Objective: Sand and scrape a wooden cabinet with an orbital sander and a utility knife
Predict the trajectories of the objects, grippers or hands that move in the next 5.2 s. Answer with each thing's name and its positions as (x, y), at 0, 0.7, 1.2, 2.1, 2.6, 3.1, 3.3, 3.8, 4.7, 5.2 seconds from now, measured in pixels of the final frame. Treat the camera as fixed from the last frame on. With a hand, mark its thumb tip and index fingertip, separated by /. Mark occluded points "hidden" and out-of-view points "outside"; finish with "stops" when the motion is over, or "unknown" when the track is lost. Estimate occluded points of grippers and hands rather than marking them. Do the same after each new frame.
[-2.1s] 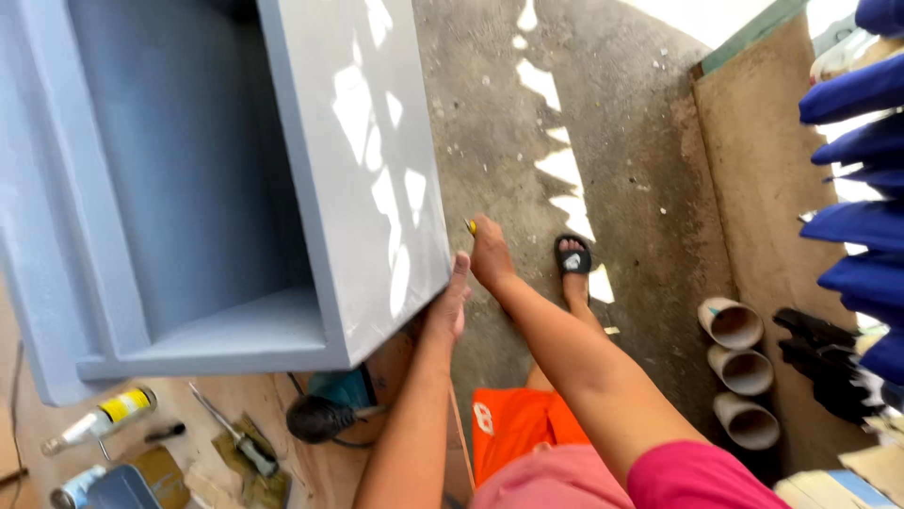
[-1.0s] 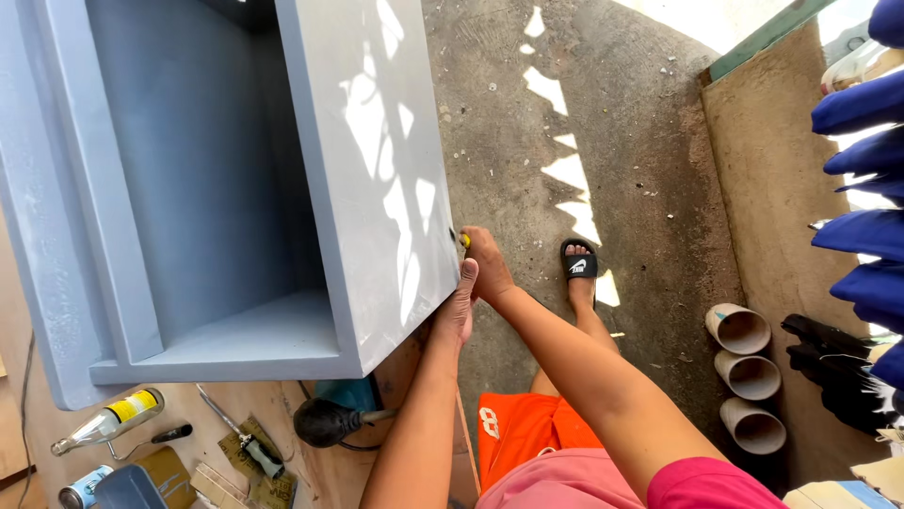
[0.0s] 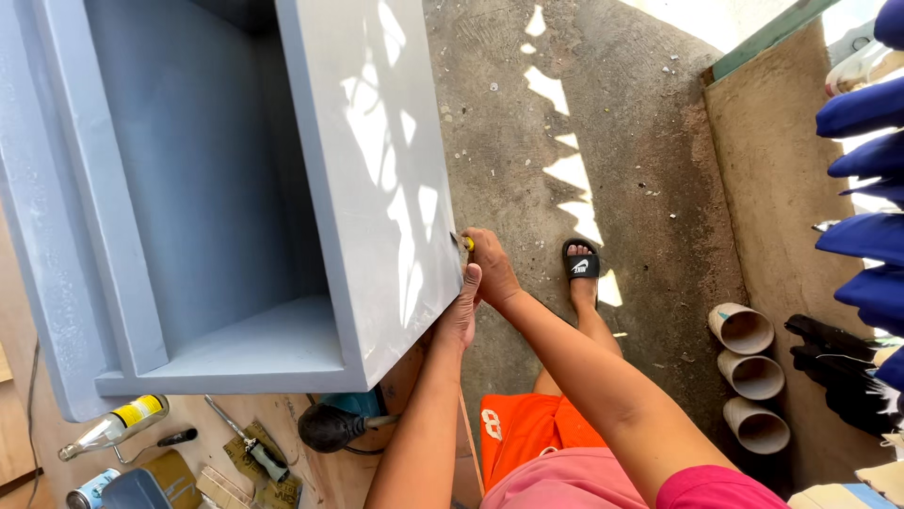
yellow and black utility knife: (466, 243) (461, 244) (461, 245) (470, 229) (485, 224) (456, 225) (456, 226) (459, 226) (457, 219) (457, 232)
left hand: (481, 256)/(469, 252) (473, 249)/(461, 247) (476, 252)/(468, 248) (475, 256)/(464, 251) (483, 253)/(458, 247) (485, 250)/(461, 235) (493, 242)/(466, 225) (494, 246)/(457, 231) (489, 240)/(452, 215) (491, 249)/(463, 228)
right hand: (472, 251)/(462, 237) (463, 248)/(461, 239) (463, 253)/(460, 243) (469, 234)/(467, 229) (491, 216)/(484, 207) (459, 218)/(451, 229) (461, 219)/(453, 231) (464, 222)/(460, 238) (453, 240)/(452, 252) (460, 247)/(458, 256)

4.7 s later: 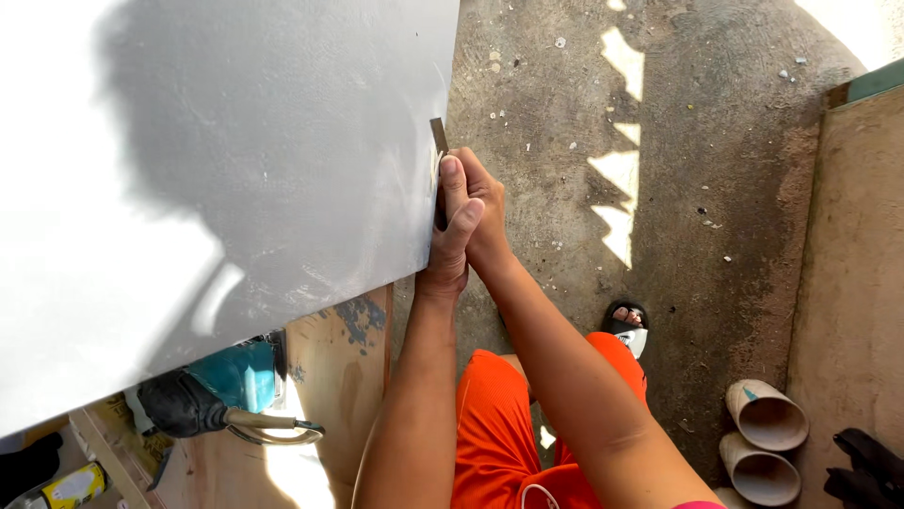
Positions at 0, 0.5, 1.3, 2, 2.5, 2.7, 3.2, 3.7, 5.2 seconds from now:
yellow and black utility knife: (442, 158) (436, 177) (434, 155) (445, 159) (443, 169) (441, 161) (449, 173) (440, 173) (441, 183)
left hand: (474, 198)/(436, 149) (477, 215)/(448, 176) (477, 190)/(450, 149) (479, 198)/(455, 158) (474, 212)/(448, 172) (470, 211)/(446, 172) (474, 219)/(449, 181) (472, 215)/(451, 176) (472, 217)/(444, 178)
right hand: (428, 187)/(424, 204) (434, 199)/(428, 212) (441, 174)/(433, 184) (456, 171)/(446, 178) (453, 181)/(444, 186) (454, 170)/(443, 175) (456, 186)/(445, 191) (453, 183)/(442, 185) (455, 189)/(444, 193)

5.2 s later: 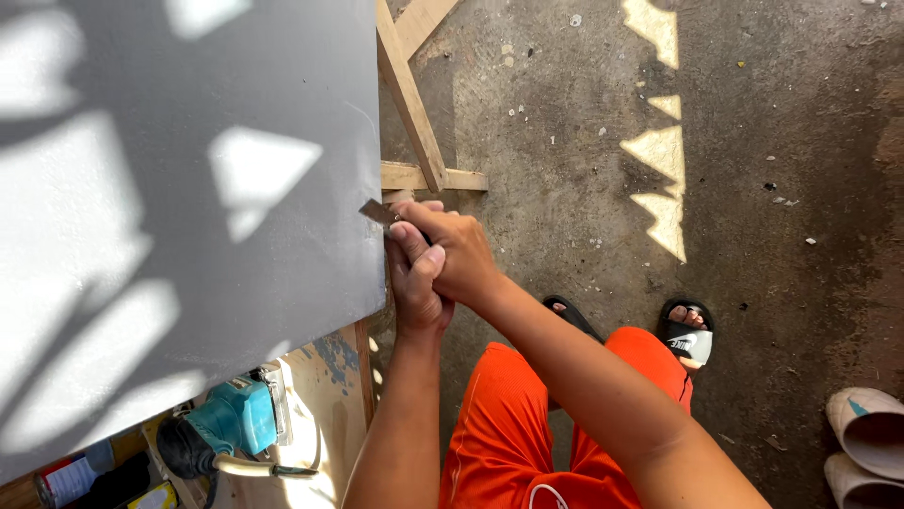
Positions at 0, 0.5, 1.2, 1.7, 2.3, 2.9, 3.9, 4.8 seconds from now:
yellow and black utility knife: (387, 218) (381, 198) (385, 214) (386, 213) (384, 213) (521, 254) (383, 420) (161, 367)
left hand: (438, 245)/(411, 206) (437, 235)/(422, 197) (437, 247)/(422, 212) (437, 249)/(422, 214) (436, 249)/(421, 210) (478, 302)/(445, 237) outside outside
right hand: (401, 222)/(394, 227) (395, 206)/(384, 207) (394, 222)/(389, 225) (398, 221)/(391, 224) (395, 236)/(393, 240) (495, 261)/(520, 259) (348, 505)/(345, 453) (108, 420)/(119, 387)

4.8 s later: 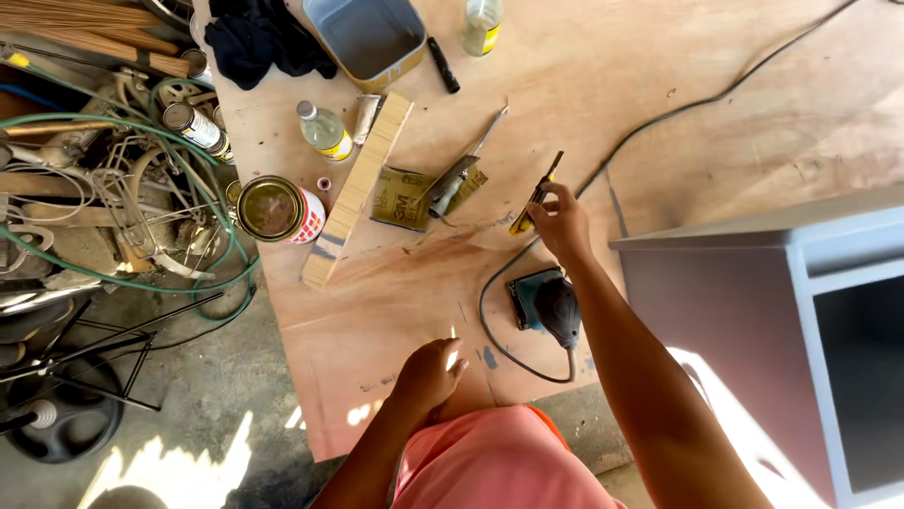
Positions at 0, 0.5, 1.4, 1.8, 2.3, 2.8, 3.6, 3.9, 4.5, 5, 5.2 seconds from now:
yellow and black utility knife: (537, 195) (545, 215) stops
teal corded orbital sander: (545, 304) (543, 295) (671, 489) (710, 490) (744, 477) (720, 407) (660, 425) (692, 398) (678, 408) (703, 404) (704, 421)
left hand: (465, 362)/(460, 339) (496, 320)/(498, 304) (885, 380)/(879, 351) (849, 375)/(833, 338) outside/(894, 460) outside/(878, 457) outside/(886, 458) (896, 482)/(882, 455) stops
right hand: (530, 204)/(542, 190) (523, 318)/(554, 272) outside outside outside (778, 435)/(753, 434) (716, 449)/(696, 450) (740, 420)/(723, 414) (725, 428)/(703, 424) (752, 425)/(731, 421) (761, 451)/(745, 443)

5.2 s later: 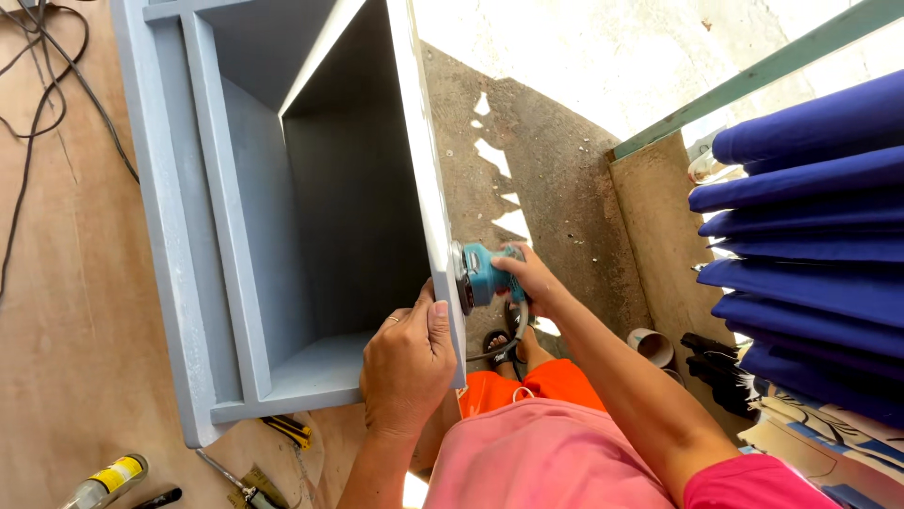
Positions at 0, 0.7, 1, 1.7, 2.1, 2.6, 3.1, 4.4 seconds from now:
teal corded orbital sander: (483, 276) (478, 232) (485, 299) (484, 275) (497, 309) (499, 297) (495, 310) (491, 267)
left hand: (436, 308)/(433, 277) (438, 306)/(433, 285) (436, 302)/(432, 286) (439, 304)/(431, 288) (439, 301)/(431, 298) (419, 316)/(436, 310) (430, 321)/(436, 313) (455, 327)/(435, 276)
right hand: (494, 261)/(500, 249) (484, 221)/(496, 209) (496, 283)/(504, 276) (494, 261)/(505, 250) (507, 300)/(515, 276) (512, 294)/(519, 256) (519, 310)/(528, 265) (500, 258)/(510, 232)

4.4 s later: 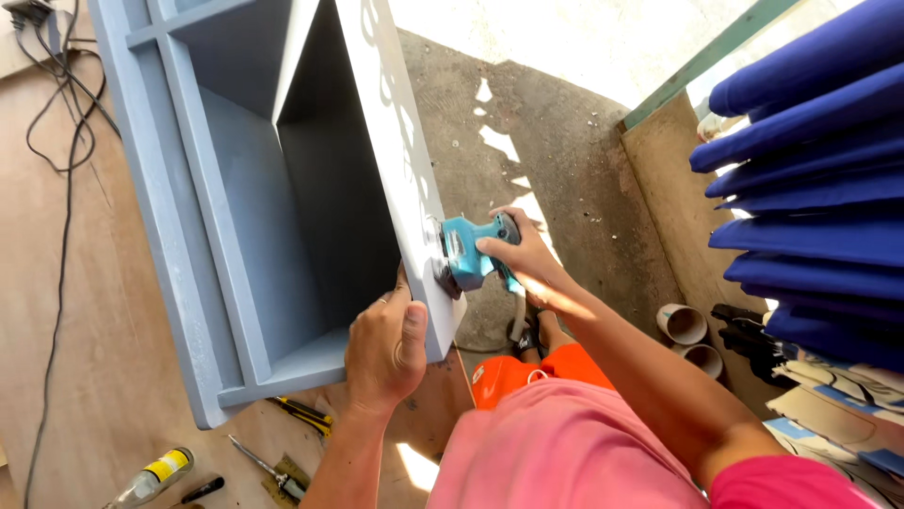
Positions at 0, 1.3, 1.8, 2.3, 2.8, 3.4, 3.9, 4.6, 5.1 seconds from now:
teal corded orbital sander: (473, 252) (476, 253) (459, 175) (450, 164) (478, 262) (493, 309) (490, 272) (450, 164) (440, 134)
left hand: (412, 306)/(405, 262) (411, 316)/(403, 282) (431, 311)/(429, 295) (433, 307)/(420, 325) (411, 302)/(421, 289) (422, 384)/(441, 387) (233, 507)/(233, 477) (308, 341)/(309, 312) (405, 226)/(367, 188)
right hand: (477, 241)/(491, 215) (480, 242)/(495, 227) (462, 156)/(484, 141) (458, 162)/(464, 124) (484, 255)/(496, 229) (501, 302)/(506, 274) (502, 268)/(501, 235) (457, 142)/(465, 125) (451, 120)/(460, 106)

